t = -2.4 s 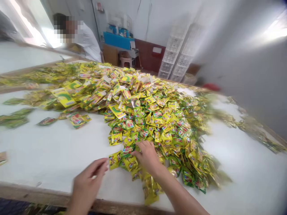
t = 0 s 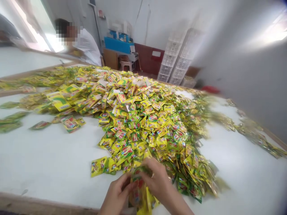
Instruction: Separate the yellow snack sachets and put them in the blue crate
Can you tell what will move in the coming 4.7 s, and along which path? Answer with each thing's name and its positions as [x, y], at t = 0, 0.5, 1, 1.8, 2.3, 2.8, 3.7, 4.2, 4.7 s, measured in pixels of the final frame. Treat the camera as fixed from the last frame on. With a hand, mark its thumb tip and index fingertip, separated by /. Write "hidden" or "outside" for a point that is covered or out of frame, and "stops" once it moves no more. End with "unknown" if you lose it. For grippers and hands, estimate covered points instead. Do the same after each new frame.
yellow-green snack pouch with white flap: [136, 191] [139, 196] [141, 200] [138, 200] hidden hidden hidden hidden hidden
yellow-green snack pouch with white flap: [73, 124] [73, 124] [73, 124] [73, 124] [73, 124] [73, 124] [73, 124] [70, 129] hidden
small yellow snack sachet: hidden hidden hidden hidden hidden hidden [128, 156] [100, 138] [77, 124]
bunch of yellow and green sachets: hidden hidden hidden hidden [130, 172] [132, 170] [125, 165] [129, 164] [133, 164]
left hand: [137, 181]/[140, 175] [141, 188]/[143, 183] [137, 190]/[142, 189] [133, 199]/[139, 189] unknown
right hand: [142, 171]/[140, 168] [144, 181]/[140, 176] [146, 192]/[147, 187] [143, 198]/[140, 191] [143, 180]/[132, 169] [141, 166]/[138, 158] [125, 154]/[125, 154] unknown

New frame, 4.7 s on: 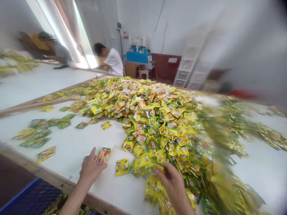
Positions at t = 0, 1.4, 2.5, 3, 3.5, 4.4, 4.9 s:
yellow-green snack pouch with white flap: hidden [157, 194] [156, 204] hidden hidden hidden hidden
right hand: [158, 169]/[158, 167] [163, 188]/[161, 186] [162, 198]/[159, 195] [162, 158]/[162, 153] [167, 159]/[165, 156] [162, 161]/[163, 152] [163, 159]/[163, 149]

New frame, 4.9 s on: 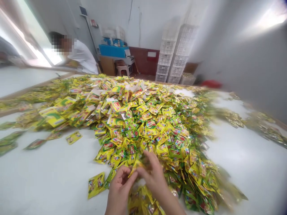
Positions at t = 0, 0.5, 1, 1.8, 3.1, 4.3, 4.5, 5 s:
bunch of yellow and green sachets: [137, 167] [148, 164] hidden hidden hidden hidden hidden hidden
yellow-green snack pouch with white flap: hidden hidden [119, 133] [141, 194] outside hidden hidden hidden
bunch of yellow and green sachets: hidden hidden hidden hidden hidden [123, 177] [116, 189] [121, 191]
left hand: [138, 171]/[133, 177] [126, 126]/[125, 126] [122, 135]/[121, 131] [143, 198]/[140, 183] [121, 209]/[125, 199] unknown
right hand: [140, 168]/[141, 156] [145, 167]/[145, 165] unknown

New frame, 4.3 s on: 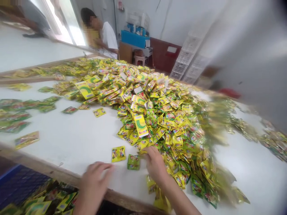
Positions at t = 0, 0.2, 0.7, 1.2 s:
bunch of yellow and green sachets: [143, 152] [134, 160] [138, 162] [136, 165]
right hand: [145, 156]/[140, 153] [138, 161]/[133, 156] [139, 162]/[136, 159] [138, 168]/[137, 158]

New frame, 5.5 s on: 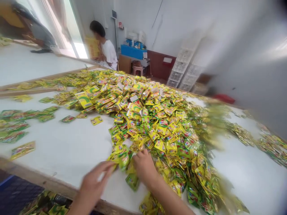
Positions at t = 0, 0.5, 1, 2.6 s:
bunch of yellow and green sachets: [133, 164] [141, 173] [139, 171] hidden
left hand: [113, 169]/[115, 164] [133, 170]/[135, 167] [135, 161]/[138, 166] unknown
right hand: [137, 162]/[134, 161] [145, 168]/[143, 165] [141, 172]/[140, 170] unknown

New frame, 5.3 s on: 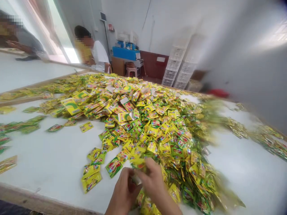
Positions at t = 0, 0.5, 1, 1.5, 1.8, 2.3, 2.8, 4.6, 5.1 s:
bunch of yellow and green sachets: [138, 165] [131, 180] [125, 185] [125, 192] hidden hidden hidden hidden hidden
yellow-green snack pouch with white flap: [134, 182] [129, 195] [121, 208] [124, 208] [126, 204] [125, 203] [125, 208] hidden hidden
left hand: [139, 183]/[135, 177] [136, 191]/[125, 170] [130, 194]/[128, 190] [128, 197]/[131, 186] [124, 189]/[130, 184] [123, 187]/[127, 181] [129, 197]/[130, 195] [112, 143]/[113, 140] unknown
right hand: [137, 169]/[140, 171] [135, 190]/[133, 183] [128, 188]/[129, 180] [130, 189]/[127, 193] [133, 189]/[131, 185] [129, 188]/[129, 186] [131, 198]/[132, 197] unknown

